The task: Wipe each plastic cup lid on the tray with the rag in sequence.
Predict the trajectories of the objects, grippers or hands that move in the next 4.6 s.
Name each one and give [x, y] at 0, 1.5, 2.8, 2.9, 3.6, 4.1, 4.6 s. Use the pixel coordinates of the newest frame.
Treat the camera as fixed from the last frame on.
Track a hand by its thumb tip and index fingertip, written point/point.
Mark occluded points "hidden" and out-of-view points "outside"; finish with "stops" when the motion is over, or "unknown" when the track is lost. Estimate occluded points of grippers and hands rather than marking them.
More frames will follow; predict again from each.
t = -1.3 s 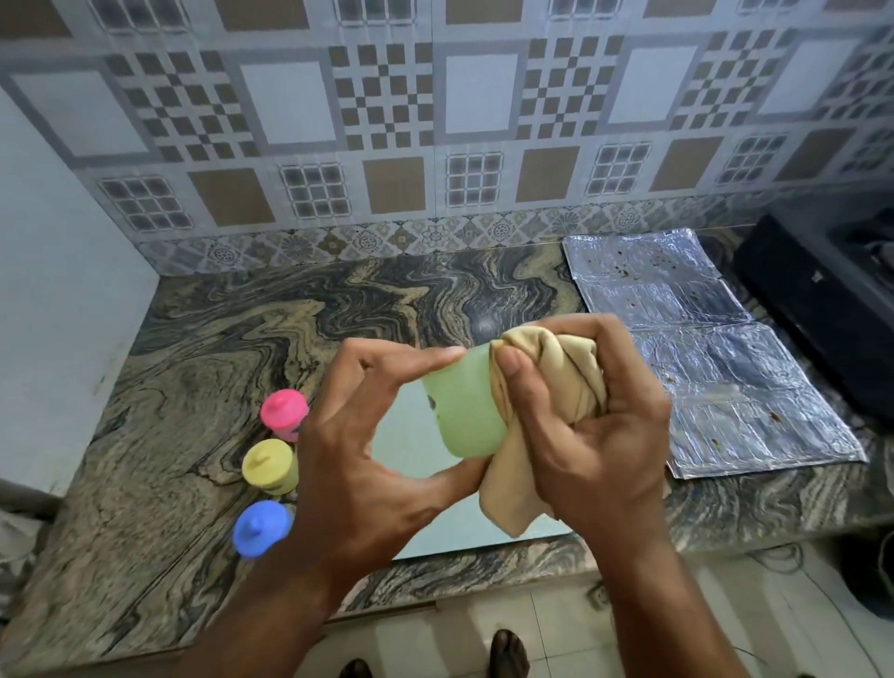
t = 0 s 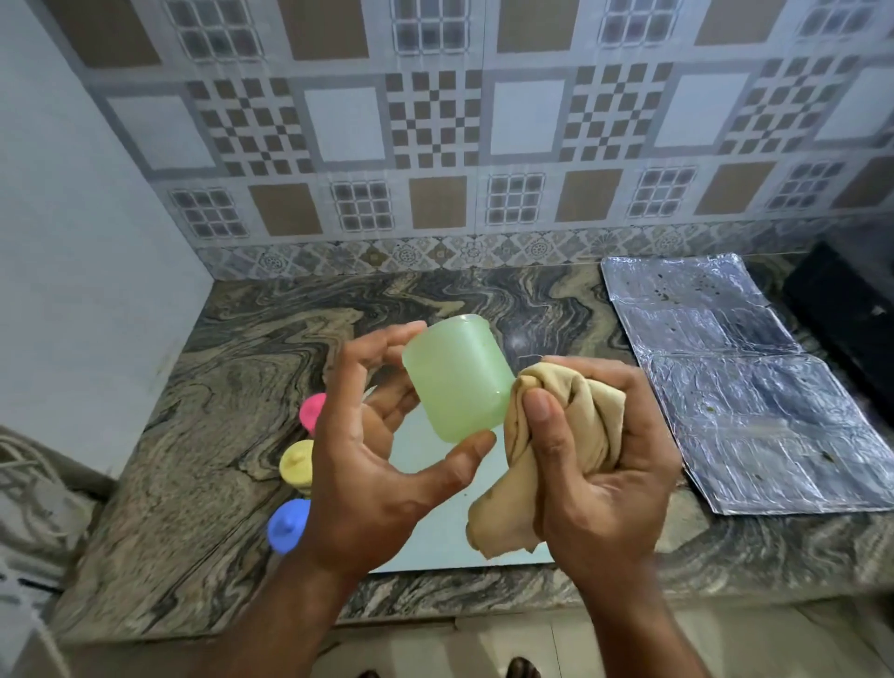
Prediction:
translucent green cup: [458, 377] [464, 414] [427, 386] [430, 384] [432, 388] [463, 406] [455, 398]
beige rag: [548, 445] [541, 418] [526, 454] [524, 455] [543, 438] [540, 419] [526, 436]
left hand: [485, 436]/[420, 338] [486, 456]/[433, 354] [456, 442]/[390, 347] [458, 438]/[394, 344] [453, 449]/[396, 349] [472, 455]/[423, 362] [475, 425]/[447, 371]
right hand: [541, 395]/[555, 380] [511, 345]/[530, 347] [504, 391]/[520, 387] [503, 393]/[519, 388] [525, 373]/[538, 371] [514, 348]/[529, 352] [499, 380]/[511, 372]

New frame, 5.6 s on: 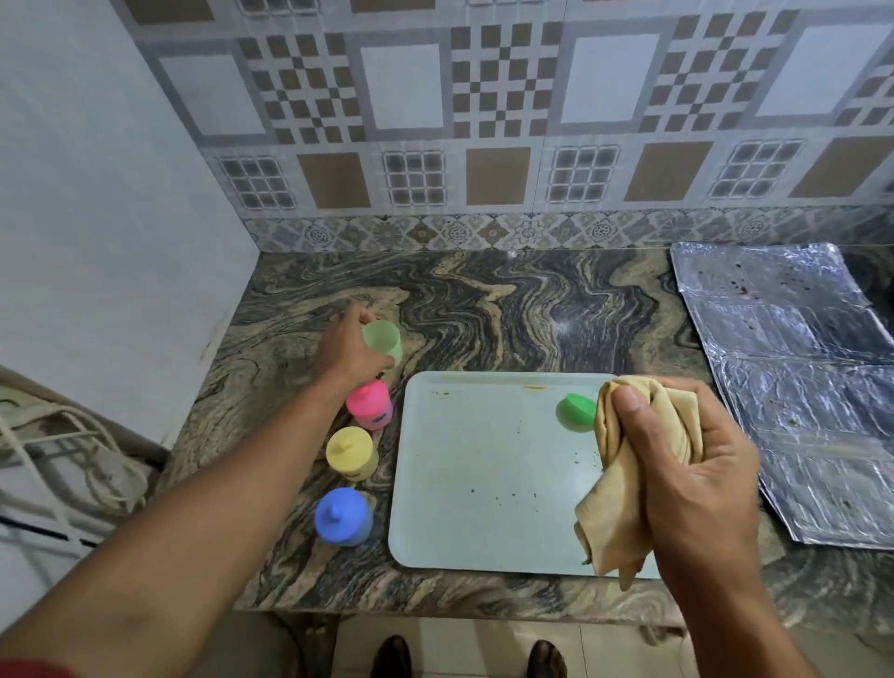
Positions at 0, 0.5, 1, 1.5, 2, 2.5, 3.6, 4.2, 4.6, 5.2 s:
translucent green cup: [383, 344] [388, 364] stops
green cup lid: [578, 410] [578, 410] [623, 410] [675, 389] [885, 584] hidden hidden hidden hidden hidden
beige rag: [637, 461] [681, 471] [794, 537] [807, 561] [684, 492] [673, 464] [682, 497] [686, 479] [671, 487] [659, 503]
left hand: [397, 364]/[372, 327] [431, 355]/[406, 321] [599, 423]/[599, 398] [585, 373]/[593, 376] [564, 420]/[588, 412] [561, 459]/[571, 468] [570, 434]/[587, 434] [572, 439]/[587, 408] [584, 490]/[595, 482] [573, 475]/[579, 480]
right hand: [632, 401]/[627, 399] [682, 411]/[676, 410] [806, 465]/[787, 464] [802, 476]/[802, 485] [667, 439]/[692, 425] [641, 395]/[658, 389] [615, 441]/[630, 414] [671, 414]/[700, 398] [607, 420]/[636, 400] [606, 444]/[630, 424]

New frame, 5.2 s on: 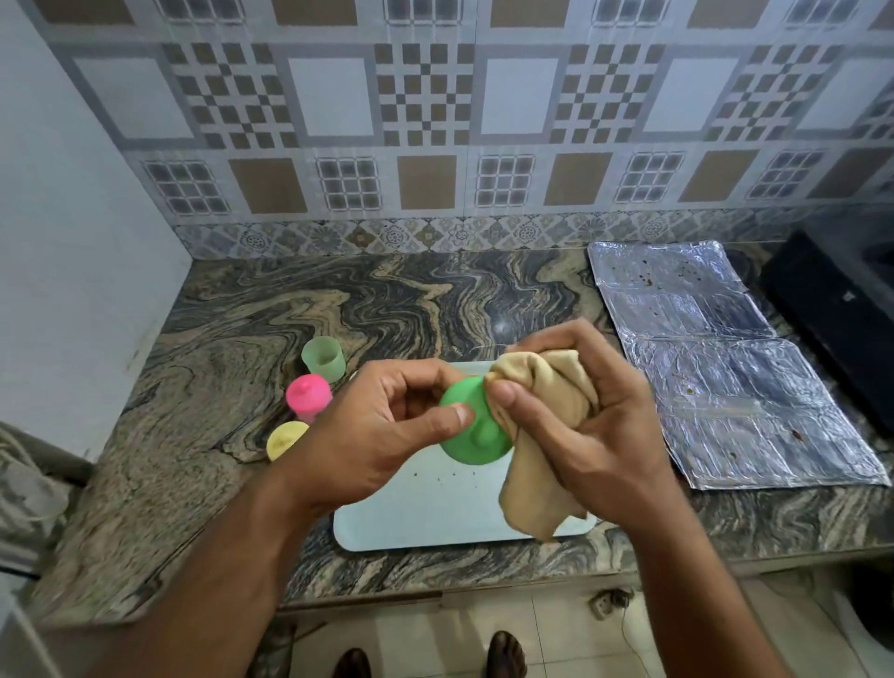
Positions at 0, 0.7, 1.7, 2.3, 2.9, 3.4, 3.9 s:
green cup lid: [475, 421] [480, 418] [482, 439] [490, 368] [324, 331] [321, 345] [325, 348]
beige rag: [542, 426] [550, 430] [545, 433] [533, 414] [508, 425] [503, 451] [504, 445]
left hand: [476, 413]/[482, 418] [503, 371]/[497, 372] [470, 417]/[482, 405] [469, 384]/[457, 378] [317, 333]/[305, 333] [321, 346]/[310, 340] [326, 354]/[313, 346]
right hand: [499, 383]/[518, 366] [520, 377]/[531, 367] [502, 388]/[516, 373] [530, 348]/[536, 348] [498, 376]/[511, 375] [489, 407]/[499, 399] [492, 402]/[500, 395]

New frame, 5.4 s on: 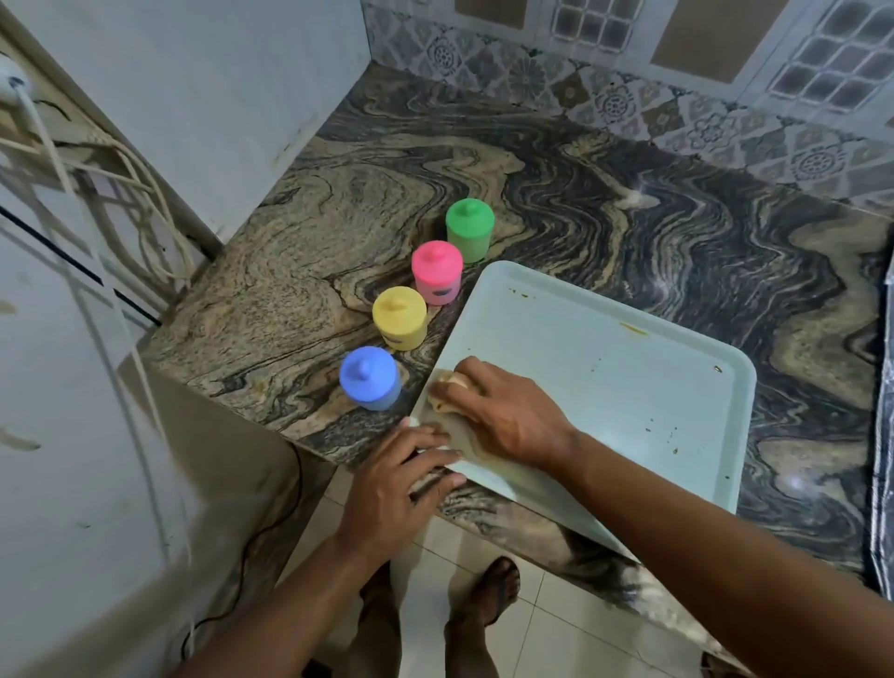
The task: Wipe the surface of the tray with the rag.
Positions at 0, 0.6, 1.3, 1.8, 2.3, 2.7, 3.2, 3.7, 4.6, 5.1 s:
beige rag: [458, 408] [536, 309] [571, 321] [526, 466] [577, 480] [642, 347] [669, 353] [732, 373] [659, 524] [656, 415]
left hand: [458, 471]/[454, 454] [460, 469]/[456, 455] [476, 481]/[479, 462] [478, 484]/[473, 469] [551, 531]/[549, 508] [560, 521]/[561, 506] [563, 521]/[564, 506] [562, 520]/[562, 502] [558, 527]/[563, 506] [552, 524]/[565, 507]
right hand: [456, 414]/[440, 389] [537, 308]/[526, 283] [578, 325]/[567, 304] [533, 491]/[511, 451] [568, 502]/[549, 467] [639, 346]/[627, 324] [680, 360]/[658, 339] [730, 390]/[710, 360] [677, 518]/[642, 468] [662, 441]/[641, 398]

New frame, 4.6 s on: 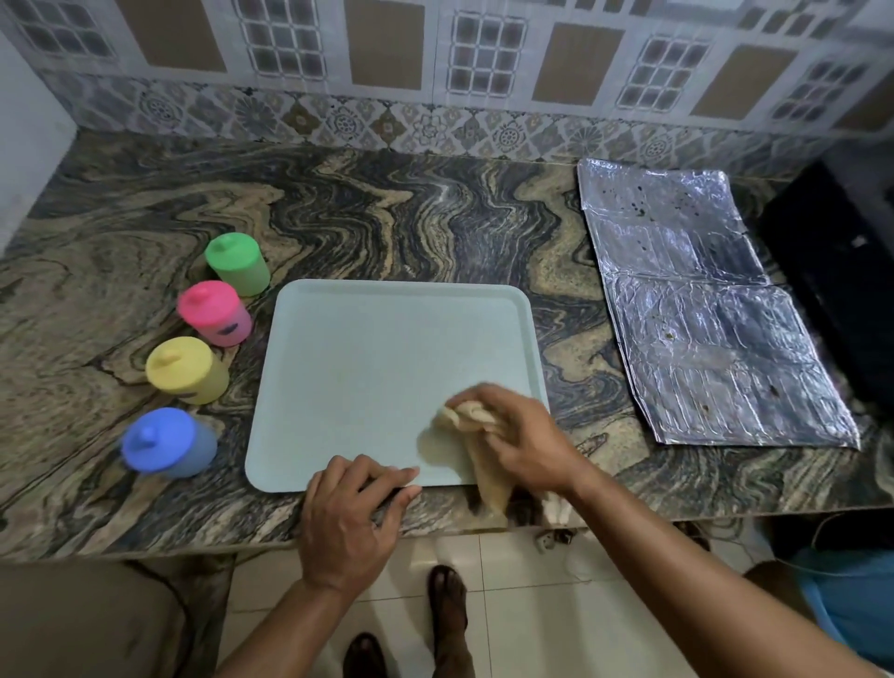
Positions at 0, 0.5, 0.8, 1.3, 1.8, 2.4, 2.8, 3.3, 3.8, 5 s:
beige rag: [482, 445] [463, 362] [464, 454] [458, 451] [459, 301] [325, 374] [512, 370] [322, 429] [451, 418] [571, 408]
left hand: [413, 492]/[412, 472] [409, 493]/[414, 473] [412, 495]/[413, 478] [414, 493]/[409, 483] [345, 488]/[361, 468] [345, 490]/[357, 479] [348, 489]/[351, 474] [341, 487]/[322, 489] [346, 489]/[313, 486] [331, 495]/[310, 479]
right hand: [492, 433]/[454, 407] [473, 380]/[446, 353] [479, 472]/[440, 442] [454, 448]/[436, 411] [450, 308]/[467, 297] [328, 353]/[324, 332] [515, 367]/[517, 340] [325, 412]/[323, 379] [443, 411]/[456, 382] [564, 401]/[587, 366]

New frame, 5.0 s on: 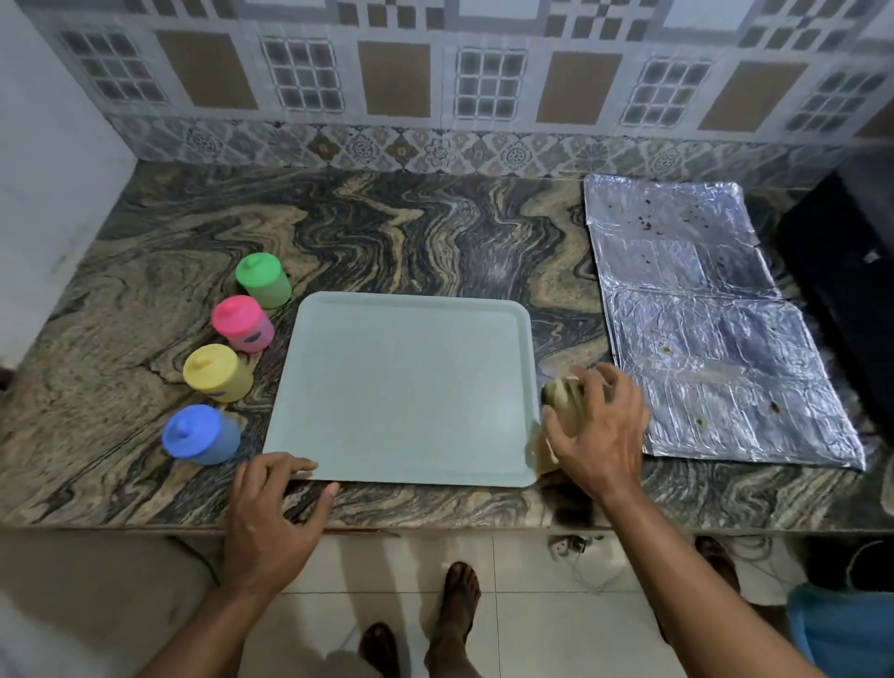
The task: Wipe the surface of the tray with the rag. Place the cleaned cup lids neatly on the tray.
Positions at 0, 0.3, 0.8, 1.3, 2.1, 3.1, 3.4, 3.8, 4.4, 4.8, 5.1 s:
translucent green cup: [268, 289] [268, 289] [268, 289] [268, 289] [268, 289] [300, 278] [374, 321] [374, 319] [374, 319] [361, 250] [359, 194]
green cup lid: [258, 270] [258, 270] [258, 270] [258, 270] [258, 270] [291, 261] [371, 302] [373, 299] [373, 299] [359, 227] [357, 171]
beige rag: [562, 417] [583, 426] stops
pink lidded cup: [243, 323] [243, 323] [243, 323] [243, 323] [243, 323] [246, 302] [309, 294] [318, 302] [318, 302] [308, 233] [313, 179]
yellow lidded cup: [218, 373] [218, 373] [213, 373] [381, 335] [506, 311] [504, 314] [504, 314] [504, 314] [504, 314] [484, 246] [469, 186]
blue lidded cup: [201, 435] [201, 435] [184, 434] [289, 350] [443, 308] [445, 308] [445, 308] [445, 308] [445, 308] [428, 240] [417, 182]
pale blue tray: [407, 384] [407, 384] [407, 384] [407, 384] [407, 384] [407, 384] [407, 384] [407, 384] [404, 387] [394, 318] [392, 251]
left hand: [331, 486]/[315, 472] [248, 456]/[205, 430] [208, 456]/[171, 409] [297, 371]/[277, 318] [450, 338]/[436, 274] [267, 323]/[247, 275] [322, 314]/[314, 269] [319, 344]/[299, 282] [284, 414]/[280, 392] [278, 338]/[274, 321] [291, 272]/[286, 260]
right hand: [550, 410]/[575, 378] [412, 388]/[420, 354] [214, 408]/[216, 356] [369, 356]/[385, 319] [488, 324]/[529, 290] [284, 287]/[296, 241] [363, 327]/[376, 281] [390, 349]/[409, 317] [533, 408]/[536, 398] [512, 335]/[514, 327] [499, 261]/[496, 261]

